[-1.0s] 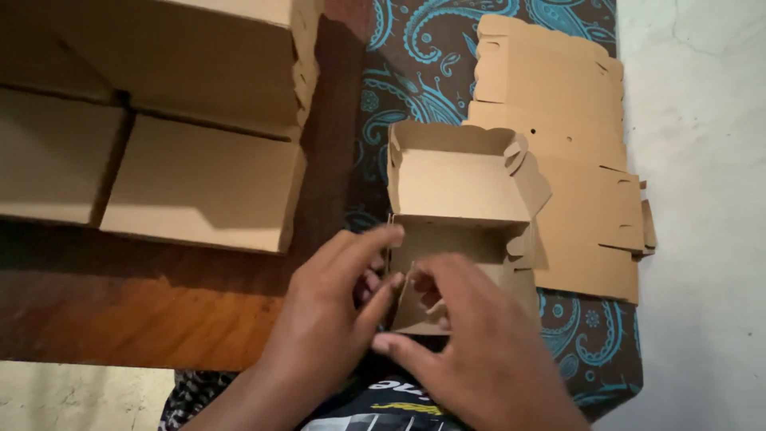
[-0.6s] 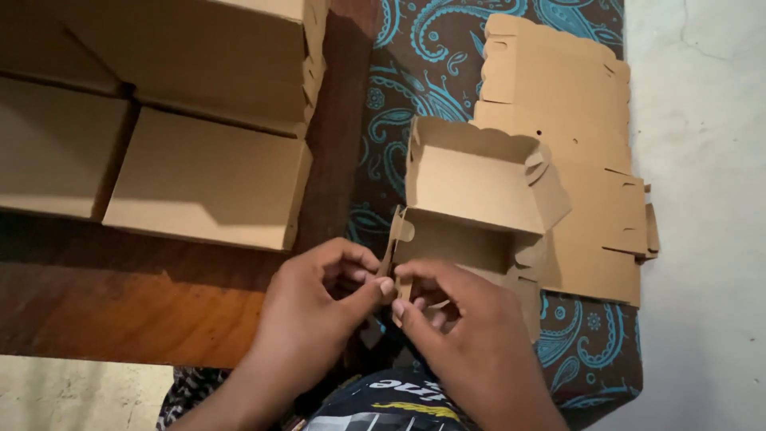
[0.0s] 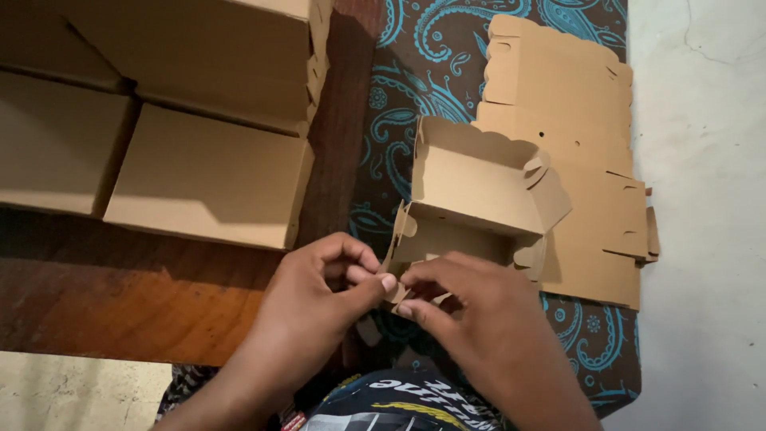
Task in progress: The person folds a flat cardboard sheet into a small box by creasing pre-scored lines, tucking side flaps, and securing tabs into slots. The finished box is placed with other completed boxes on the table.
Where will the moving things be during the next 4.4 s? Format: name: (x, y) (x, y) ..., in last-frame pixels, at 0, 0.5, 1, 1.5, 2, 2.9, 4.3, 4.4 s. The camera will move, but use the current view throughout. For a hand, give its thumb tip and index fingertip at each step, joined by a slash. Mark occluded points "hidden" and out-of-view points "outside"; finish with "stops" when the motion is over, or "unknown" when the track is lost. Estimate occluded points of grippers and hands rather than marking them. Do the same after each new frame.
small brown cardboard box with scalloped lid: (474, 227) (473, 225) (473, 224) (486, 232) (490, 231) (468, 225) (492, 221) (490, 223)
left hand: (392, 280)/(379, 279) (398, 274)/(384, 276) (401, 272)/(388, 274) (404, 272)/(392, 275) (404, 274)/(408, 274) (381, 292)/(370, 284) (402, 190)/(431, 111) (398, 196)/(430, 129)
right hand: (400, 311)/(402, 289) (403, 315)/(406, 285) (404, 310)/(410, 279) (407, 304)/(414, 280) (403, 297)/(407, 266) (500, 277)/(484, 268) (586, 229)/(624, 158) (583, 241)/(604, 175)

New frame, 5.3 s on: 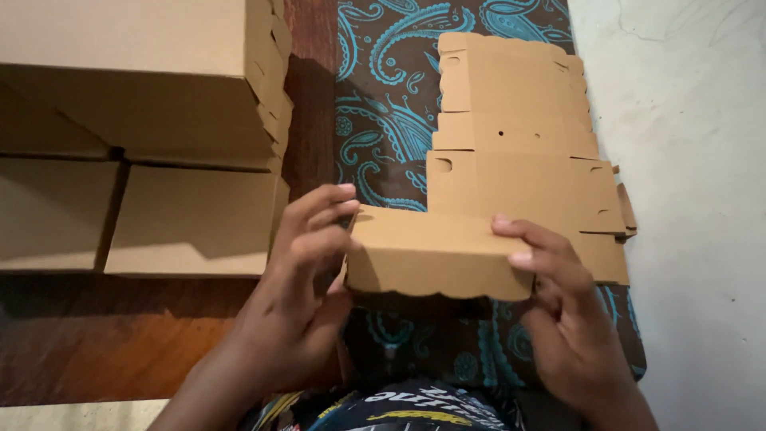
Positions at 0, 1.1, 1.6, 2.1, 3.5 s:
small brown cardboard box with scalloped lid: (440, 259) (429, 275) (428, 274) (422, 270) (432, 267)
left hand: (340, 275)/(356, 248) (354, 328)/(376, 299) (351, 323)/(378, 302) (376, 328)/(377, 286) (395, 260)/(381, 187)
right hand: (527, 293)/(520, 264) (497, 345)/(485, 319) (487, 337)/(490, 319) (492, 352)/(500, 305) (502, 260)/(506, 187)

